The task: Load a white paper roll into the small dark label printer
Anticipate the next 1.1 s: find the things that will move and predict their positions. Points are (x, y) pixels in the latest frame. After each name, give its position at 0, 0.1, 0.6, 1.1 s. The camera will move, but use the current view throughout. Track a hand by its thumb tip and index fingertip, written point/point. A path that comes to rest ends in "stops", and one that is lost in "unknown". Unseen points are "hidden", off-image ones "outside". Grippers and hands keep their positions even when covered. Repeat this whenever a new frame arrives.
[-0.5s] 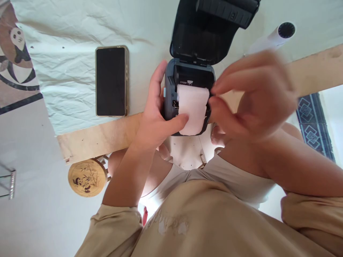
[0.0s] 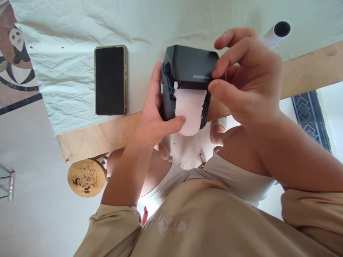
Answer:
white paper roll: (190, 109) (189, 113) (186, 119) (187, 122)
left hand: (187, 117)/(165, 61) (186, 122)/(164, 61) (173, 105)/(167, 67) (184, 96)/(181, 82)
right hand: (207, 87)/(212, 79) (204, 94)/(205, 85) (197, 99)/(200, 56) (197, 107)/(196, 53)

